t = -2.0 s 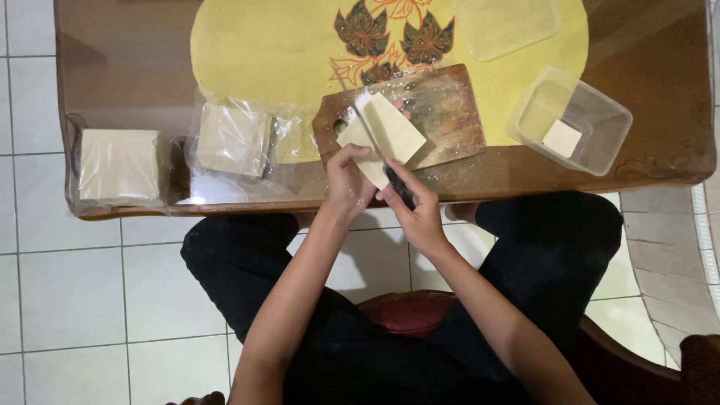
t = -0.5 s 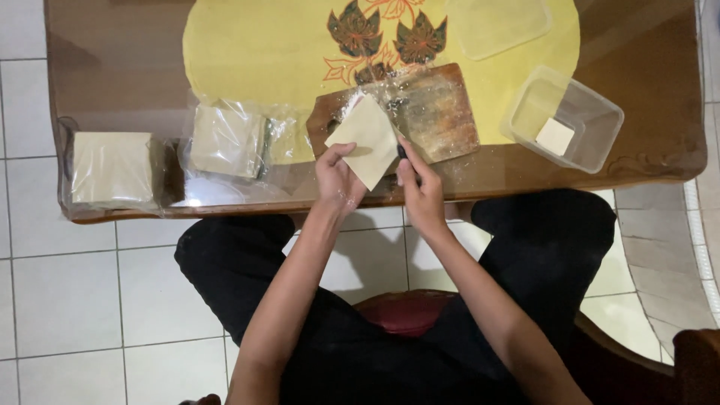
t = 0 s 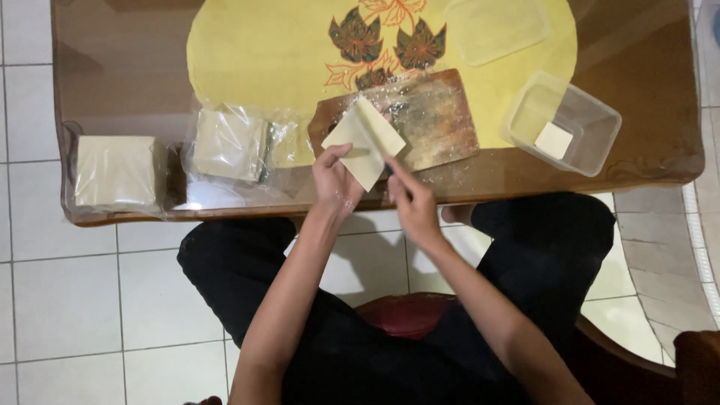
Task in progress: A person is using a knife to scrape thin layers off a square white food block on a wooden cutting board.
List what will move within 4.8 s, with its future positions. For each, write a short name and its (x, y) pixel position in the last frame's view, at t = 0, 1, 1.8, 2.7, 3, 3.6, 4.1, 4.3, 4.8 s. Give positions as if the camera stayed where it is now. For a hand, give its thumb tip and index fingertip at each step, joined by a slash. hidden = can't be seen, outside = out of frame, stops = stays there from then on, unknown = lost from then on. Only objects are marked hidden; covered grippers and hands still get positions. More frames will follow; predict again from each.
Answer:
square pale dough wrapper: (363, 143) (367, 142) (357, 140) (357, 140) (363, 143) (394, 143) (362, 125) (357, 122) (362, 126)
black-handled kitchen knife: (376, 144) (381, 144) (376, 141) (415, 119) (402, 112) (448, 78) (386, 152) (370, 150) (409, 127)
left hand: (352, 145)/(363, 128) (355, 145)/(368, 131) (343, 138)/(357, 121) (341, 122)/(356, 103) (359, 136)/(370, 100) (382, 152)/(399, 135) (366, 144)/(360, 133) (373, 158)/(363, 142) (369, 145)/(362, 126)
right hand: (393, 180)/(387, 156) (398, 182)/(390, 159) (396, 180)/(389, 155) (431, 160)/(425, 135) (399, 165)/(413, 134) (429, 141)/(457, 105) (410, 189)/(401, 167) (393, 196)/(387, 173) (423, 172)/(419, 147)

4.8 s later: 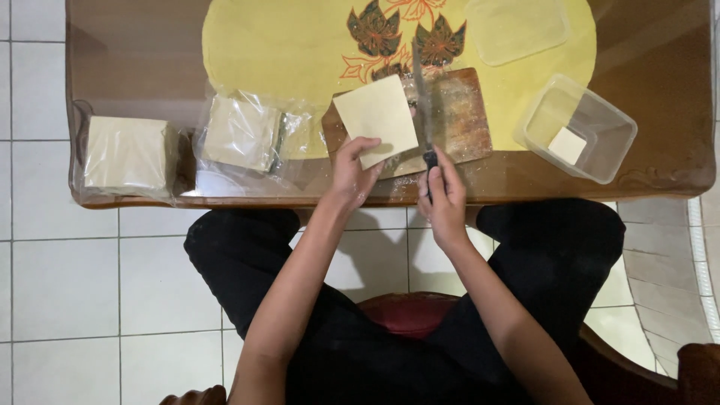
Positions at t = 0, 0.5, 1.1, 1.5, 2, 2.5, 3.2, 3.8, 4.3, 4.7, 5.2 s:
square pale dough wrapper: (376, 120) (385, 128) (381, 130) (388, 119) (418, 129) (422, 140) (384, 137) (388, 142) (388, 142) (373, 135) (335, 125)
black-handled kitchen knife: (425, 124) (400, 132) (426, 125) (441, 97) (505, 75) (474, 98) (382, 150) (403, 145) (407, 143) (450, 119) (438, 141)
left hand: (382, 140)/(375, 121) (388, 149)/(376, 120) (382, 150)/(369, 121) (403, 151)/(394, 123) (405, 146)/(396, 114) (389, 129)/(421, 125) (380, 148)/(386, 123) (375, 157)/(382, 139) (380, 152)/(386, 140) (370, 134)/(369, 119) (311, 122)/(319, 82)
right hand: (436, 170)/(433, 145) (425, 172)/(416, 149) (441, 166)/(437, 142) (424, 152)/(445, 120) (454, 137)/(498, 109) (432, 160)/(473, 126) (415, 191)/(406, 169) (416, 177)/(410, 154) (418, 174)/(413, 150) (463, 158)/(461, 133) (449, 178)/(446, 155)

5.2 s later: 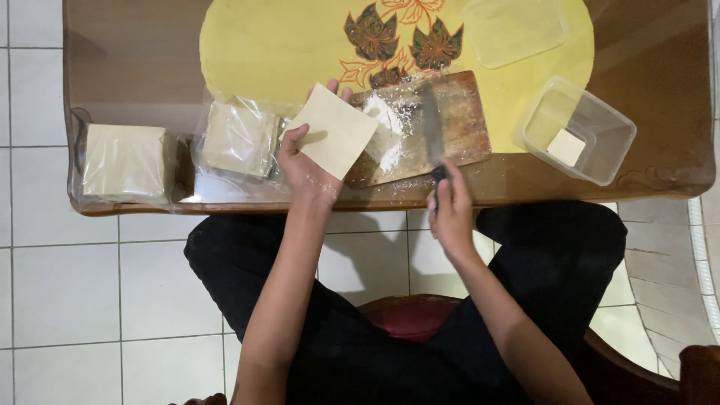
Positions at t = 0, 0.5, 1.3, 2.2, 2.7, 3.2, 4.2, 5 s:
square pale dough wrapper: (332, 130) (332, 130) (333, 131) (333, 129) (332, 131) (334, 131) (342, 134) (440, 154)
black-handled kitchen knife: (435, 145) (434, 137) (425, 128) (471, 158) (456, 172) (461, 155) (434, 150) (493, 118)
left hand: (308, 128)/(316, 88) (309, 129)/(316, 91) (308, 127)/(322, 91) (310, 126)/(327, 89) (312, 125)/(330, 92) (312, 125)/(331, 92) (324, 126)/(341, 95) (437, 140)/(415, 129)
right hand: (447, 182)/(444, 159) (450, 169)/(444, 146) (446, 160)/(438, 138) (485, 189)/(482, 166) (466, 209)/(464, 182) (469, 190)/(470, 165) (457, 180)/(449, 159) (476, 168)/(499, 132)

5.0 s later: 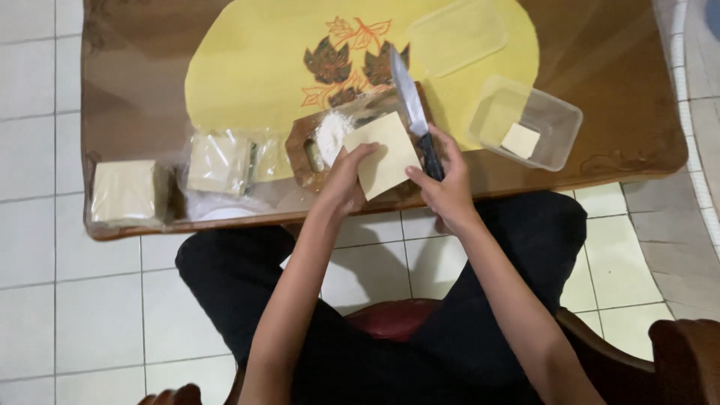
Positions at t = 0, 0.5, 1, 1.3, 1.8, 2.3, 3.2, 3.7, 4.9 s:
square pale dough wrapper: (381, 155) (372, 138) (334, 157) (329, 149) (329, 150) (330, 155) (328, 157) (316, 157) (309, 154)
black-handled kitchen knife: (417, 115) (429, 124) (352, 163) (358, 149) (348, 155) (342, 171) (353, 147) (331, 172) (345, 132)
left hand: (377, 142)/(365, 136) (360, 126)/(369, 120) (307, 148)/(329, 133) (293, 139)/(323, 126) (294, 139)/(322, 121) (299, 141)/(329, 124) (294, 150)/(319, 133) (275, 139)/(306, 118) (267, 144)/(293, 128)
right hand: (410, 164)/(428, 127) (442, 152)/(436, 129) (381, 190)/(363, 169) (381, 183)/(369, 161) (375, 190)/(360, 168) (368, 201)/(353, 182) (376, 179)/(363, 157) (366, 205)/(350, 184) (358, 180)/(365, 146)

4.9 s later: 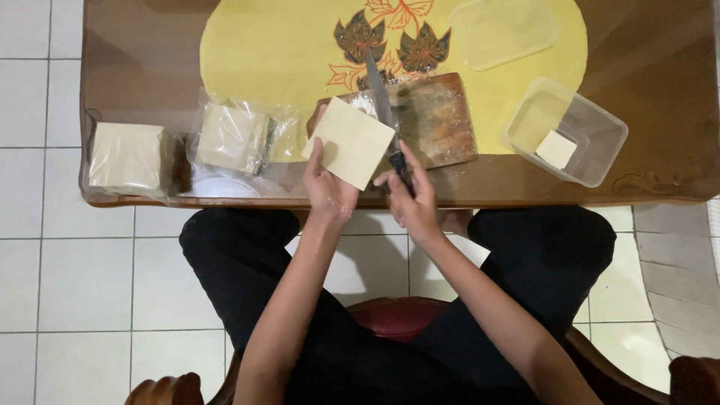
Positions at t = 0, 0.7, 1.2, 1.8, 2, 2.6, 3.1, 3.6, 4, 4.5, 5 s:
square pale dough wrapper: (350, 142) (357, 147) (342, 148) (343, 147) (340, 151) (342, 147) (334, 148) (336, 149) (339, 148) (336, 144) (361, 132)
black-handled kitchen knife: (388, 124) (383, 78) (353, 163) (365, 159) (379, 157) (355, 166) (370, 155) (376, 153) (373, 155) (394, 141) (411, 82)
left hand: (311, 124)/(335, 112) (347, 148)/(357, 145) (342, 143)/(351, 123) (338, 147)/(346, 136) (336, 141)/(345, 131) (339, 129)/(350, 117) (330, 129)/(339, 119) (329, 143)/(336, 133) (337, 143)/(342, 134) (327, 125)/(334, 116) (312, 138)/(340, 113)
right hand: (395, 176)/(405, 142) (389, 144)/(404, 86) (383, 207)/(371, 183) (381, 202)/(372, 177) (393, 184)/(383, 159) (387, 209)/(374, 187) (397, 192)/(388, 166) (399, 194)/(392, 166) (398, 197)/(392, 169) (411, 184)/(410, 157) (395, 138)/(424, 98)

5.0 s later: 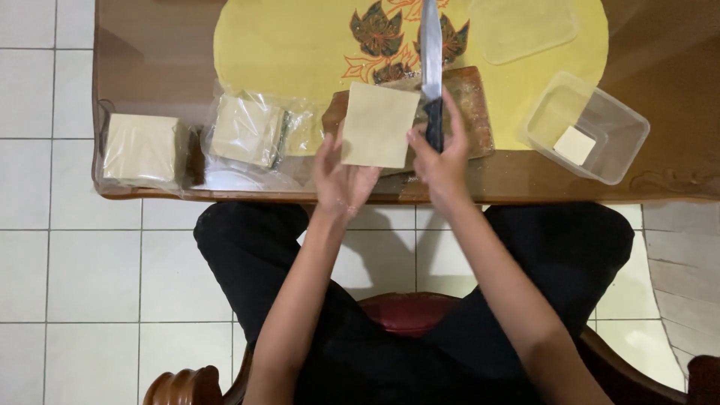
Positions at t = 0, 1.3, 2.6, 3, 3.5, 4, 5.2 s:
square pale dough wrapper: (379, 125) (351, 134) (355, 136) (370, 135) (377, 139) (357, 133) (358, 138)
black-handled kitchen knife: (432, 74) (372, 151) (398, 130) (423, 93) (412, 75) (385, 133) (384, 141)
left hand: (330, 130)/(358, 105) (313, 111)/(352, 93) (329, 119)/(359, 104) (352, 138)/(374, 124) (380, 138)/(382, 134) (364, 157)/(358, 144) (366, 143)/(359, 121)
right hand: (414, 131)/(444, 91) (395, 195)/(387, 174) (416, 176)/(411, 150) (400, 152)/(432, 114) (420, 123)/(425, 83) (404, 177)/(396, 153) (402, 184)/(395, 162)

